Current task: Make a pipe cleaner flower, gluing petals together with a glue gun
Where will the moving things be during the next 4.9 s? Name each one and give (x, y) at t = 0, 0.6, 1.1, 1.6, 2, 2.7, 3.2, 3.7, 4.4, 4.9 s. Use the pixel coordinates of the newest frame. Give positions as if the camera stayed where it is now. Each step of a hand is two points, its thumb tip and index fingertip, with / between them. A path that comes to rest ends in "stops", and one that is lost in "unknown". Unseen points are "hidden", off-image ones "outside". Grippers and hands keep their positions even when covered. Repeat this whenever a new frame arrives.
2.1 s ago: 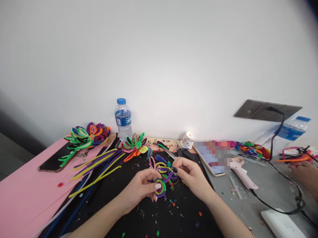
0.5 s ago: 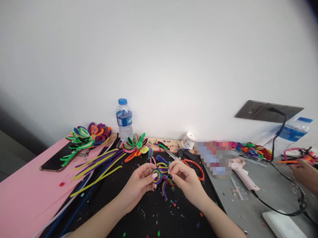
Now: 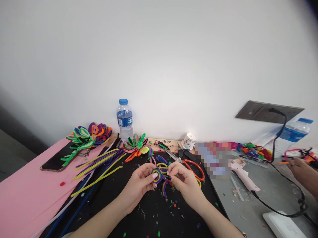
left hand: (154, 172)/(154, 167) (154, 171)/(154, 167) (153, 171)/(153, 166) (154, 172)/(153, 168) (153, 169)/(154, 165) (157, 175)/(155, 165) (160, 180)/(155, 168) (162, 186)/(157, 171) (162, 183)/(157, 172) (162, 182)/(155, 171)

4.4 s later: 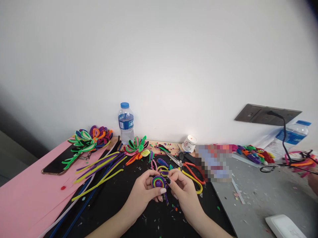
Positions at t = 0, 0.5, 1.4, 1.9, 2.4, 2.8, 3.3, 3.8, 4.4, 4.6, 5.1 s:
multicolored pipe cleaner coil: (158, 183) (157, 181) (155, 179) (156, 178) (157, 179) (159, 182) (163, 174) (165, 173) (160, 185) (160, 184) (162, 188)
left hand: (163, 187)/(158, 175) (163, 185)/(156, 174) (161, 183)/(153, 169) (159, 183)/(151, 165) (157, 185)/(155, 165) (157, 188)/(158, 170) (158, 186)/(156, 166) (151, 173)/(153, 176) (157, 182)/(163, 183) (158, 180)/(161, 180) (161, 182)/(161, 181)
right hand: (165, 177)/(169, 184) (164, 179)/(167, 185) (162, 185)/(156, 181) (160, 184)/(158, 178) (161, 179)/(155, 181) (157, 182)/(161, 188) (165, 175)/(169, 179) (167, 172)/(171, 176) (163, 184)/(165, 187) (163, 182)/(164, 183) (165, 179)/(167, 182)

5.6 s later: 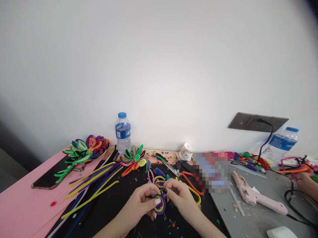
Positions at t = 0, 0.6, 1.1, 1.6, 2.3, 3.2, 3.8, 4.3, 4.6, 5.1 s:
multicolored pipe cleaner coil: (160, 204) (155, 193) (155, 194) (155, 193) (156, 195) (157, 196) (157, 196) (156, 196) (157, 198) (159, 203)
pale pink glue gun: (255, 196) (251, 191) (249, 189) (205, 174) (188, 187) (188, 186) (187, 187) (216, 171) (237, 179) (241, 186)
left hand: (159, 198)/(158, 195) (153, 185)/(152, 183) (153, 185)/(152, 183) (152, 185)/(152, 181) (154, 187)/(151, 184) (155, 188)/(152, 185) (156, 188)/(153, 186) (156, 189)/(153, 186) (156, 190)/(153, 188) (157, 194)/(156, 192)

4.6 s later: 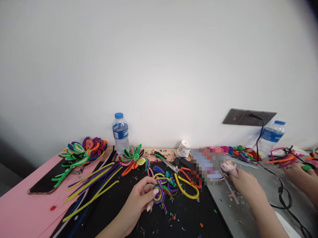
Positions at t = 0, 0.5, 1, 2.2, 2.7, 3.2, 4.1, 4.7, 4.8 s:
pale pink glue gun: (232, 171) (235, 178) stops
left hand: (156, 186)/(154, 185) (158, 190)/(156, 188) (157, 188)/(156, 186) (155, 187)/(154, 183) (152, 183)/(151, 183) (151, 181)/(150, 181) (157, 187)/(155, 185) (151, 179)/(150, 182) (151, 180)/(149, 183)
right hand: (227, 170)/(230, 175) (180, 173)/(170, 173) (170, 186)/(159, 185) (169, 188)/(160, 183) (167, 193)/(157, 184) (166, 197)/(157, 185) (158, 194)/(162, 193) (157, 196)/(160, 196) (157, 197)/(160, 197)

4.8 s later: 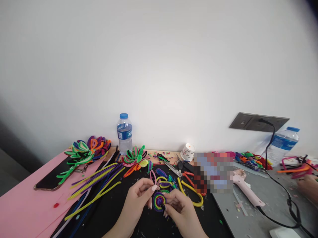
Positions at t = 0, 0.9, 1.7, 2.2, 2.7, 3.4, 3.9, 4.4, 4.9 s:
left hand: (154, 184)/(151, 186) (152, 183)/(150, 173) (145, 176)/(145, 191) (147, 178)/(147, 174) (157, 192)/(159, 192) (147, 177)/(147, 183) (147, 177)/(148, 174) (149, 179)/(151, 174) (158, 195)/(160, 188)

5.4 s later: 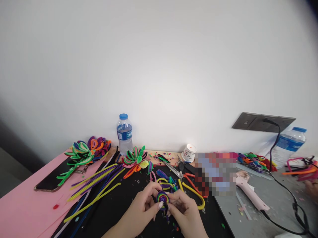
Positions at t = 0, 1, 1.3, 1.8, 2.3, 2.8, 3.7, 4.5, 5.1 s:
multicolored pipe cleaner coil: (162, 200) (162, 200) (163, 200) (163, 200) (162, 200) (161, 201) (160, 204) (159, 195) (158, 194)
left hand: (160, 200)/(161, 191) (158, 208)/(160, 193) (157, 207)/(161, 196) (155, 208)/(160, 197) (155, 207)/(160, 195) (156, 208)/(162, 197) (155, 209)/(163, 201) (155, 200)/(158, 188) (155, 198)/(158, 189)
right hand: (163, 200)/(163, 201) (163, 201)/(164, 200) (163, 201)/(164, 198) (164, 201)/(166, 194) (163, 201)/(166, 195) (162, 203)/(165, 197) (163, 207)/(163, 196) (166, 201)/(165, 192) (167, 200)/(165, 191)

